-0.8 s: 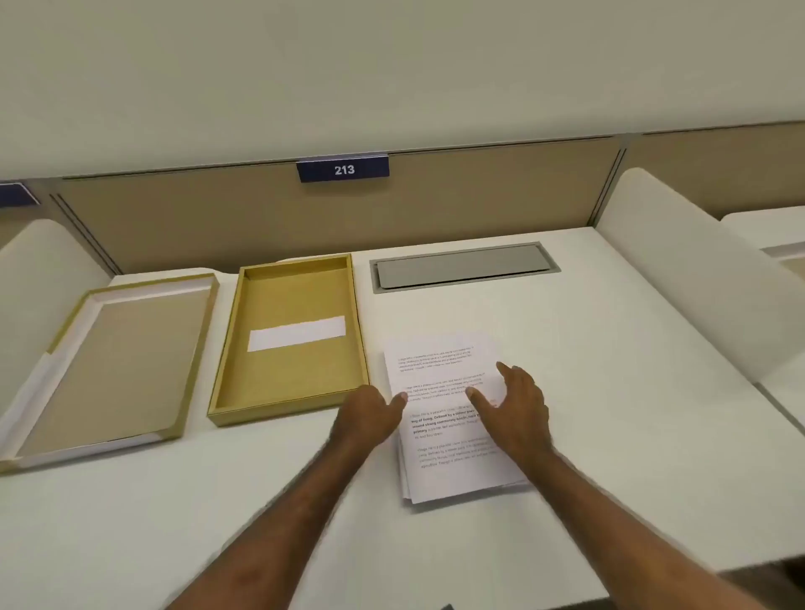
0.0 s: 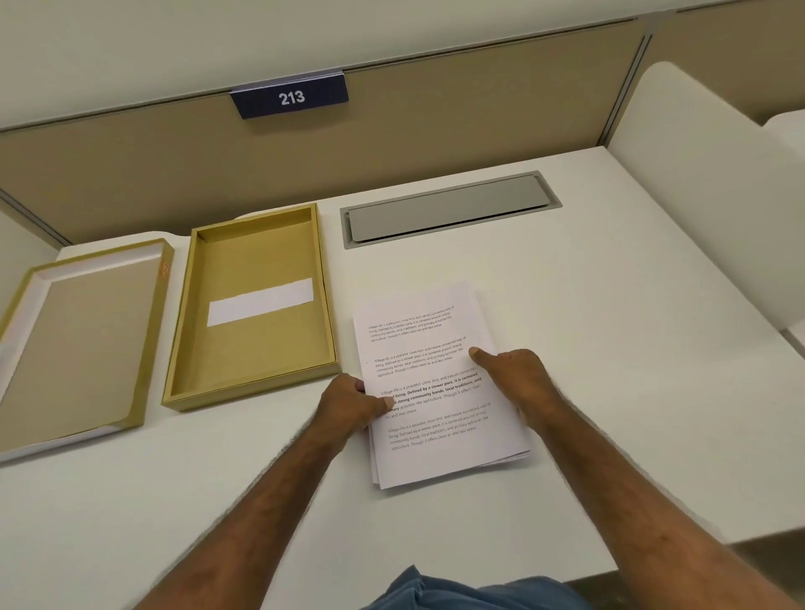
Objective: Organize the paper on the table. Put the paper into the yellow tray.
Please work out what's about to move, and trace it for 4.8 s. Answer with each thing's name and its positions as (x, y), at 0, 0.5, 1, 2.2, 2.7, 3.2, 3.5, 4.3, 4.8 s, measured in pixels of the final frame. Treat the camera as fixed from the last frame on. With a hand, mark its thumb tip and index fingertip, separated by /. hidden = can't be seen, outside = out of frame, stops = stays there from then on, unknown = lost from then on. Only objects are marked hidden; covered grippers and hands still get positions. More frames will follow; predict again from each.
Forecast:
stack of printed white paper: (436, 381) (439, 383) (430, 342) (427, 314) (436, 327) (440, 328) (436, 323) (254, 302) (250, 298)
left hand: (392, 406)/(377, 400) (394, 404)/(369, 393) (379, 330)/(370, 322) (376, 323)/(349, 285) (388, 355)/(363, 307) (390, 371)/(376, 333) (384, 372)/(375, 342) (212, 344)/(223, 334) (216, 335)/(218, 323)
right hand: (467, 348)/(479, 373) (465, 359)/(462, 357) (482, 353)/(466, 334) (480, 322)/(487, 286) (485, 347)/(492, 303) (492, 366)/(490, 339) (491, 367)/(483, 346) (306, 325)/(305, 322) (288, 315)/(302, 311)

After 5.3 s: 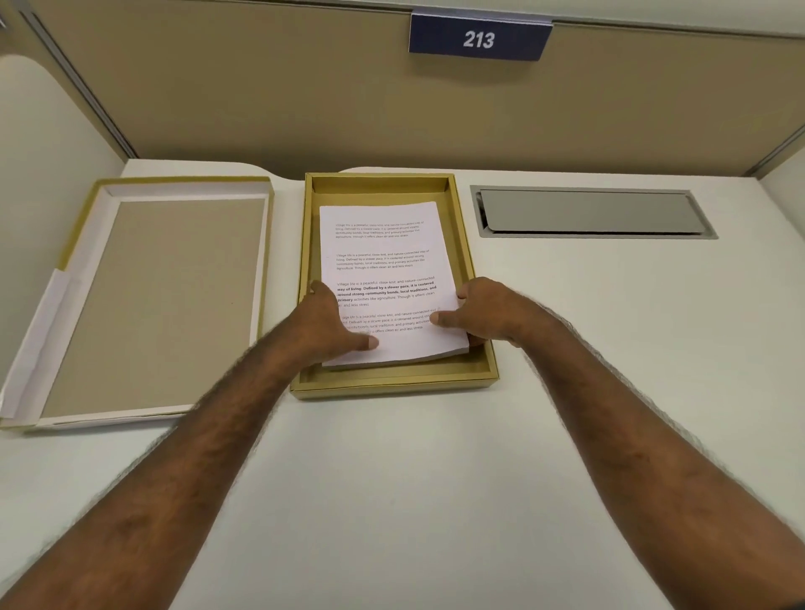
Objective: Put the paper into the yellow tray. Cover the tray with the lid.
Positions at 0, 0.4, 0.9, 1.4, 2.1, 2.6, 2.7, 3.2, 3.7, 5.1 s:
yellow box lid: (153, 297) (153, 297) (153, 297) (153, 297) (153, 297) (153, 297) (158, 278) (221, 134) (322, 113) (386, 278)
left hand: (375, 347)/(329, 289) (366, 374)/(327, 279) (360, 369)/(329, 278) (365, 361)/(340, 285) (256, 329)/(224, 317) (237, 361)/(238, 378) (226, 346)/(229, 360) (163, 190)/(169, 208) (179, 153)/(217, 149) (293, 329)/(295, 333)
right hand: (431, 321)/(455, 304) (442, 365)/(452, 283) (449, 358)/(457, 286) (416, 351)/(447, 286) (382, 349)/(412, 299) (362, 365)/(385, 314) (364, 366)/(386, 316) (392, 344)/(405, 304) (463, 262)/(442, 258) (475, 327)/(481, 313)

